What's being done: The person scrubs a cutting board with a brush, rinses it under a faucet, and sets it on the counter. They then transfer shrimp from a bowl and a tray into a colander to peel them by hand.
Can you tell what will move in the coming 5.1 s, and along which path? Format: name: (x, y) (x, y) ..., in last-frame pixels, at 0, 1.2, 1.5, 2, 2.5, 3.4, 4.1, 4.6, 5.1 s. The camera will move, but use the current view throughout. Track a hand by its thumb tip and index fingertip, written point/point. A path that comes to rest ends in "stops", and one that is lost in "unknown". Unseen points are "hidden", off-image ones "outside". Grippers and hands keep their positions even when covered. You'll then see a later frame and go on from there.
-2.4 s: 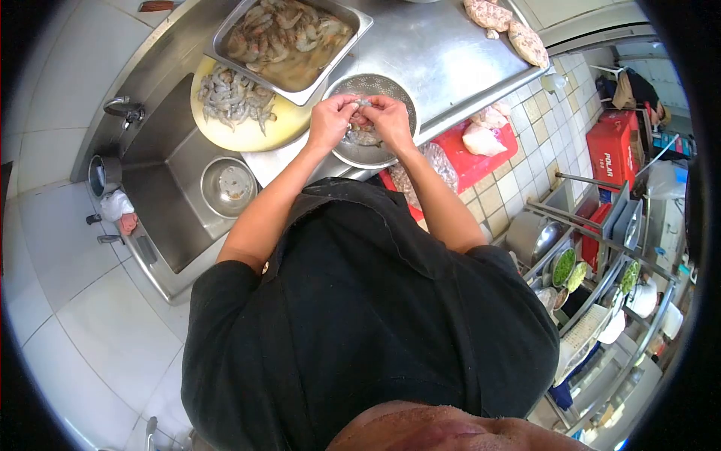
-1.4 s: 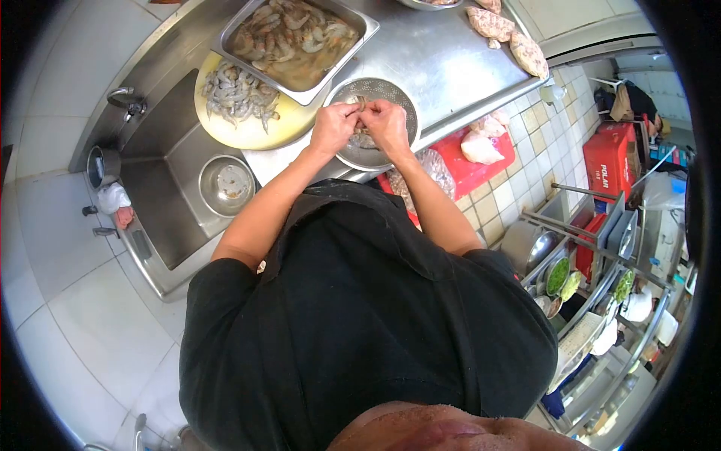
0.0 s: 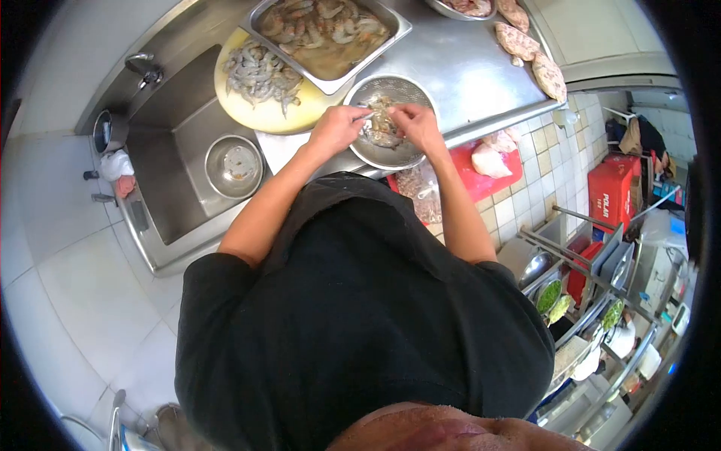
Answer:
raw grey shrimp: hidden (342, 73) (368, 83) (383, 105) (384, 112) (384, 106) (364, 115) hidden hidden
left hand: (364, 121)/(370, 112) (340, 70)/(344, 62) (361, 82)/(364, 77) (374, 110)/(377, 108) (376, 109)/(380, 107) (381, 112)/(386, 105) (366, 127)/(370, 115) (311, 68)/(310, 54) (359, 60)/(359, 56)
right hand: (392, 110)/(394, 115) (387, 89)/(388, 79) (377, 92)/(374, 85) (397, 113)/(397, 103) (393, 111)/(388, 112) (388, 112)/(389, 111) (399, 114)/(400, 114) (403, 122)/(400, 119) (393, 133)/(392, 130)

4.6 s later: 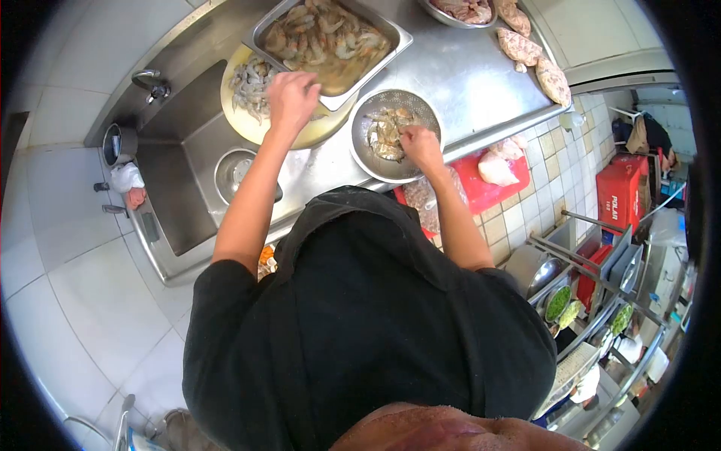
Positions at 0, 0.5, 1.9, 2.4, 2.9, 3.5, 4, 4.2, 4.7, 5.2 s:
raw grey shrimp: hidden (359, 71) (375, 132) (382, 121) (384, 108) (383, 122) (370, 126) (341, 118) hidden hidden
raw grey shrimp: hidden hidden hidden hidden hidden hidden hidden hidden (328, 62) (352, 76)
left hand: (314, 85)/(312, 71) (361, 74)/(362, 70) (373, 123)/(373, 121) (377, 117)/(379, 109) (388, 118)/(386, 108) (380, 131)/(382, 119) (369, 138)/(374, 123) (336, 129)/(339, 111) (320, 59)/(321, 52) (336, 82)/(340, 65)
right hand: (407, 135)/(404, 132) (397, 146)/(396, 144) (382, 128)/(380, 117) (385, 123)/(383, 125) (393, 115)/(393, 109) (387, 123)/(387, 126) (399, 115)/(399, 115) (427, 106)/(429, 116) (386, 135)/(388, 135) (362, 86)/(369, 67)

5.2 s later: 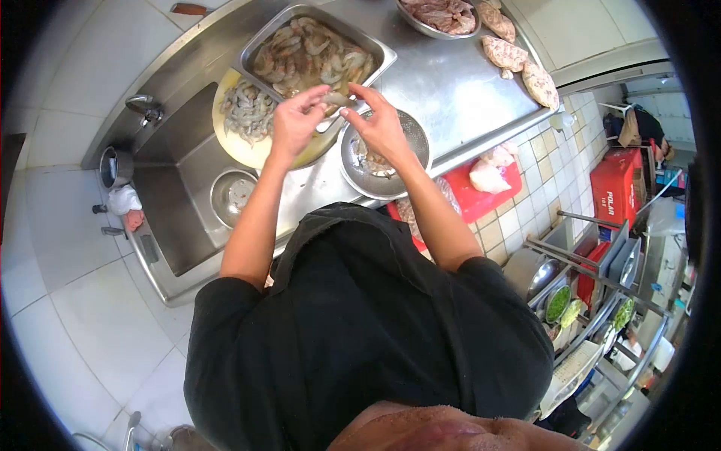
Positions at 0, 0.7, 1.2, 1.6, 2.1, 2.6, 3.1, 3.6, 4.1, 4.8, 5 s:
raw grey shrimp: (337, 99) (363, 140) (373, 143) (374, 137) (372, 141) (378, 135) hidden hidden hidden hidden hidden
raw grey shrimp: hidden hidden hidden hidden hidden hidden hidden (308, 103) (354, 112) (368, 136) (367, 141)
left hand: (322, 106)/(325, 88) (361, 135)/(362, 136) (366, 139)/(371, 136) (362, 141)/(374, 133) (360, 143)/(363, 143) (379, 141)/(381, 122) (305, 132)/(305, 119) (301, 94)/(296, 90) (348, 117)/(350, 109) (364, 136)/(362, 137) (364, 140)/(362, 141)
right hand: (347, 109)/(354, 90) (384, 144)/(387, 135) (378, 146)/(374, 140) (381, 143)/(378, 131) (387, 146)/(385, 138) (403, 139)/(400, 130) (389, 150)/(388, 142) (381, 155)/(383, 149) (352, 119)/(355, 107) (375, 144)/(376, 133) (371, 147)/(371, 136)

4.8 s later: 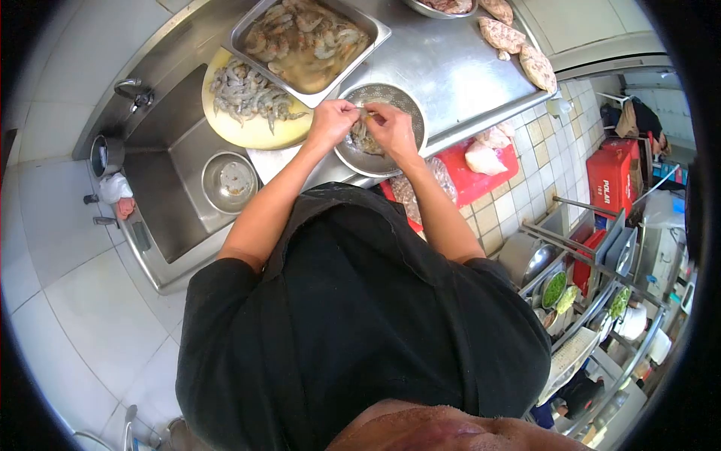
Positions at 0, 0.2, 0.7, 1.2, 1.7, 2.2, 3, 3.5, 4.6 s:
raw grey shrimp: (362, 112) (361, 116) (354, 104) (366, 110) (364, 120) (321, 124) (268, 104) hidden hidden
left hand: (357, 111)/(355, 113) (358, 116)/(355, 116) (353, 99)/(353, 94) (371, 118)/(371, 103) (358, 127)/(360, 116) (325, 129)/(325, 114) (270, 108)/(267, 101) (273, 95)/(272, 95) (309, 123)/(309, 117)
right hand: (368, 119)/(369, 108) (365, 121)/(364, 111) (374, 124)/(374, 125) (372, 112)/(372, 108) (369, 124)/(371, 126) (392, 108)/(394, 109) (352, 130)/(351, 128) (320, 139)/(323, 141) (310, 143)/(309, 146)

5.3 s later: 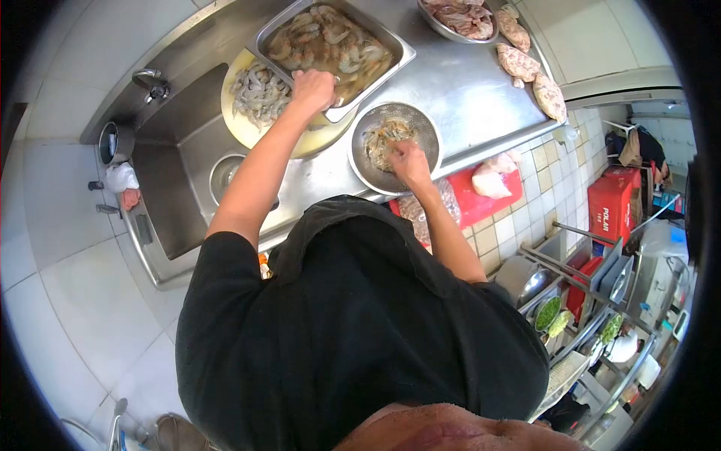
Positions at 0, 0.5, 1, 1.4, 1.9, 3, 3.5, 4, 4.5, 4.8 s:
raw grey shrimp: (335, 83) (347, 99) (381, 131) (379, 133) (375, 136) (376, 137) (380, 131) (380, 133) (383, 137) (384, 131)
left hand: (329, 95)/(329, 91) (351, 99)/(345, 95) (372, 130)/(372, 134) (374, 134)/(373, 138) (373, 134)/(375, 135) (372, 130)/(376, 129) (371, 126)/(376, 121) (368, 135)/(373, 131) (372, 135)/(374, 136) (384, 135)/(383, 125)
right hand: (394, 154)/(394, 144) (385, 122)/(389, 106) (392, 138)/(391, 129) (386, 139)/(388, 129) (382, 136)/(381, 134) (385, 132)/(377, 129) (389, 146)/(387, 141) (391, 138)/(389, 130) (399, 144)/(397, 139) (433, 135)/(427, 130)

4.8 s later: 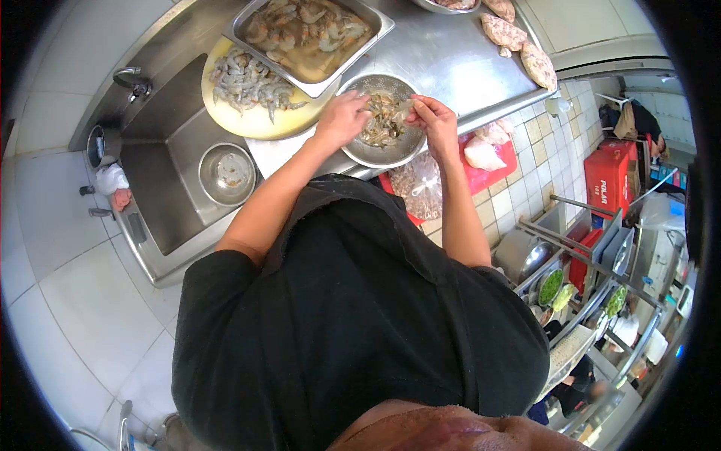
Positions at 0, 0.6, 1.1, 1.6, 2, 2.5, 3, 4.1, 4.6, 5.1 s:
raw grey shrimp: hidden hidden (323, 42) (356, 91) (356, 108) (358, 110) (356, 99) (354, 120) stops
left hand: (366, 107)/(365, 96) (302, 70)/(294, 58) (326, 44)/(322, 42) (352, 94)/(353, 88) (350, 106)/(353, 107) (353, 112)/(358, 107) (358, 100)/(358, 93) (349, 129)/(355, 117) (353, 132)/(356, 121) (352, 127)/(352, 114)
right hand: (417, 103)/(411, 98) (374, 120)/(371, 116) (383, 117)/(380, 112) (363, 100)/(363, 96) (377, 110)/(376, 98) (366, 112)/(365, 112) (366, 106)/(366, 99) (361, 120)/(360, 127) (366, 123)/(366, 122) (355, 122)/(353, 127)

